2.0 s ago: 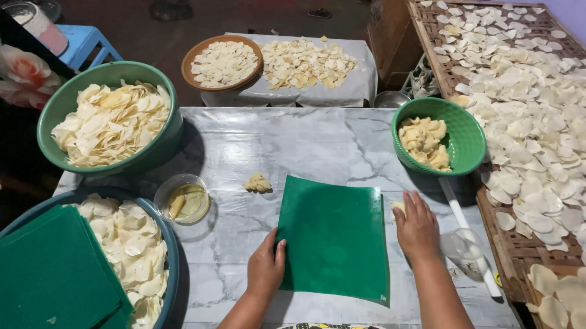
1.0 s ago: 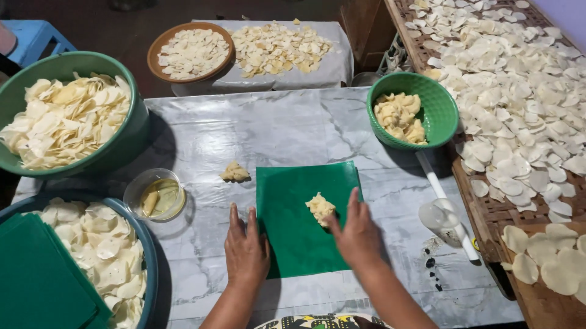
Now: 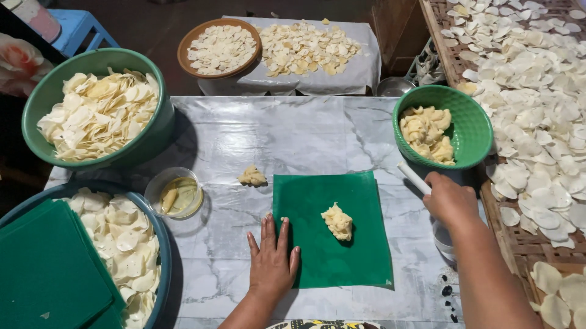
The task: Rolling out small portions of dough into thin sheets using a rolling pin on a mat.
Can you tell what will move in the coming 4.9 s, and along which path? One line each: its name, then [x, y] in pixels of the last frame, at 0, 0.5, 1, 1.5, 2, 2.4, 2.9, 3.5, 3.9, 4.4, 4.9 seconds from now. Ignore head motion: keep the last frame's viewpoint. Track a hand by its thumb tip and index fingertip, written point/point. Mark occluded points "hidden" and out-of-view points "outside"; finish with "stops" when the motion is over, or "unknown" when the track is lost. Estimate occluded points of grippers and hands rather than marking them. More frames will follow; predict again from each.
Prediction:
white rolling pin: [449, 207] [465, 197] [357, 221] [333, 225] [346, 224] [344, 223] [342, 220] [339, 233] [338, 220] stops
left hand: [297, 248]/[286, 220] [296, 247]/[284, 219] [300, 247]/[282, 218] [296, 246]/[282, 218] [288, 228]/[281, 199] [317, 212]/[315, 187] [317, 206]/[309, 182] [317, 215]/[311, 188] [315, 194]/[306, 167] [310, 208]/[301, 184] [311, 200]/[299, 177]
right hand: [431, 196]/[428, 184] [448, 191]/[446, 171] [335, 225]/[324, 209] [344, 239]/[342, 215] [358, 234]/[351, 222] [358, 235]/[354, 222] [354, 209]/[367, 219] [355, 222]/[369, 201] [350, 193]/[365, 169] [361, 225]/[357, 206] [349, 211]/[362, 185]

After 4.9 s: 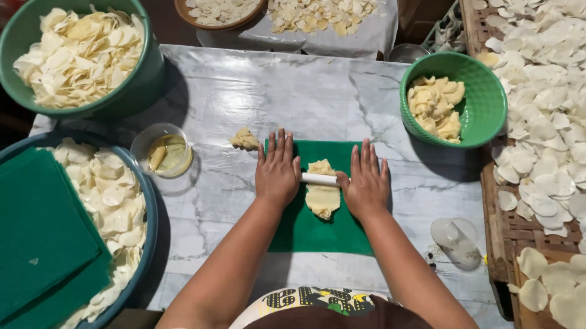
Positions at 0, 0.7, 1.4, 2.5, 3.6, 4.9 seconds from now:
white rolling pin: [323, 180] [328, 187] [331, 184] [342, 192] [337, 196] [330, 207]
left hand: [299, 159]/[290, 134] [315, 217]/[304, 167] [311, 158]/[305, 133] [257, 164]/[245, 141] [310, 171]/[305, 145] [305, 191]/[302, 165]
right hand: [337, 173]/[355, 148] [347, 197]/[348, 187] [345, 165]/[367, 147] [365, 208]/[364, 194] [355, 180]/[362, 180] [345, 215]/[352, 189]

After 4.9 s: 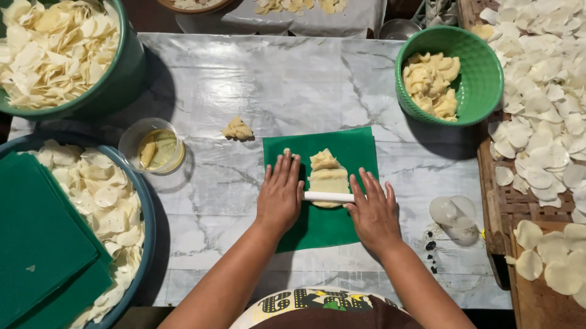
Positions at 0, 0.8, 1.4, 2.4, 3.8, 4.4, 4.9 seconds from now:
white rolling pin: [331, 197] [331, 192] [328, 191] [326, 197] [328, 178] [327, 170] [325, 184]
left hand: [304, 182]/[299, 157] [305, 190]/[295, 162] [303, 176]/[293, 151] [304, 185]/[296, 158] [308, 168]/[293, 144] [307, 152]/[294, 125] [302, 188]/[310, 178]
right hand: [345, 204]/[351, 177] [353, 198]/[348, 184] [343, 179]/[358, 156] [342, 187]/[352, 162] [345, 170]/[355, 144] [340, 153]/[355, 125] [330, 141]/[332, 142]

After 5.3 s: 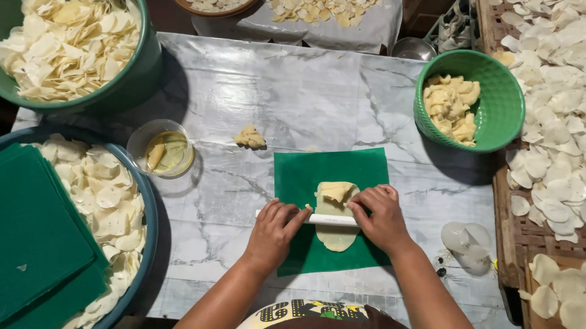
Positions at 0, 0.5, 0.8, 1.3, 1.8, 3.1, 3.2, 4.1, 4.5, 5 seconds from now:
white rolling pin: [323, 218] [335, 176] [335, 189] [337, 178] [337, 182] [340, 175] [338, 178] [333, 180] [334, 189] [333, 200]
left hand: [297, 219]/[309, 209] [319, 172]/[318, 149] [317, 193]/[317, 165] [319, 174]/[307, 143] [287, 186]/[274, 164] [318, 162]/[314, 135] [317, 167]/[314, 141] [312, 154]/[304, 126] [308, 148]/[298, 119] [309, 193]/[306, 164]
right hand: [348, 205]/[353, 206] [355, 171]/[365, 148] [357, 199]/[369, 171] [358, 166]/[370, 176] [371, 176]/[381, 188] [361, 187]/[359, 166] [356, 191]/[359, 165] [353, 162]/[365, 139] [365, 161]/[377, 142] [356, 197]/[363, 173]

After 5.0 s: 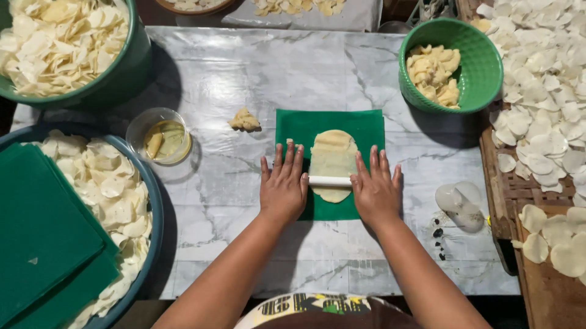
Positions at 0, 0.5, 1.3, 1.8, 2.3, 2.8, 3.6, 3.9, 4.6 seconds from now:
white rolling pin: [331, 181] [330, 190] [333, 203] [329, 162] [327, 148] [324, 140] [326, 151] [328, 129] [326, 140]
left hand: [307, 175]/[301, 148] [305, 171]/[296, 141] [287, 202]/[300, 191] [307, 146]/[296, 123] [302, 96]/[290, 73] [303, 115]/[295, 91] [304, 126]/[291, 100] [307, 104]/[295, 81] [305, 130]/[297, 104]
right hand: [353, 177]/[357, 154] [354, 171]/[357, 150] [370, 213]/[362, 201] [349, 152]/[354, 129] [351, 112]/[360, 95] [339, 128]/[349, 109] [350, 163]/[345, 151] [341, 137]/[350, 110] [340, 151]/[357, 123]

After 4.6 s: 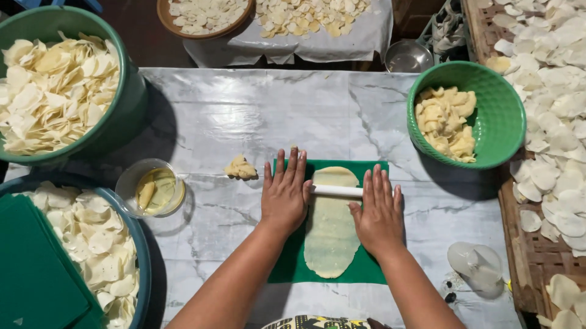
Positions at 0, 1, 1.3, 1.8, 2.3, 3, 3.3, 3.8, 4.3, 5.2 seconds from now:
white rolling pin: [334, 191] [330, 192] [332, 200] [329, 212] [331, 229] [332, 266] [327, 283] [401, 239] [407, 256] [407, 256]
left hand: [311, 181]/[303, 152] [304, 172]/[292, 144] [303, 188]/[292, 161] [306, 187]/[296, 158] [302, 193]/[291, 163] [306, 285]/[300, 250] [301, 303]/[299, 273] [281, 248]/[273, 218] [289, 228]/[267, 197] [291, 228]/[270, 199]
right hand: [349, 202]/[367, 173] [341, 200]/[366, 170] [353, 209]/[363, 191] [345, 195]/[359, 169] [361, 190]/[370, 166] [355, 281]/[360, 253] [356, 292]/[358, 277] [409, 282]/[420, 266] [480, 168]/[485, 154] [501, 128]/[517, 120]

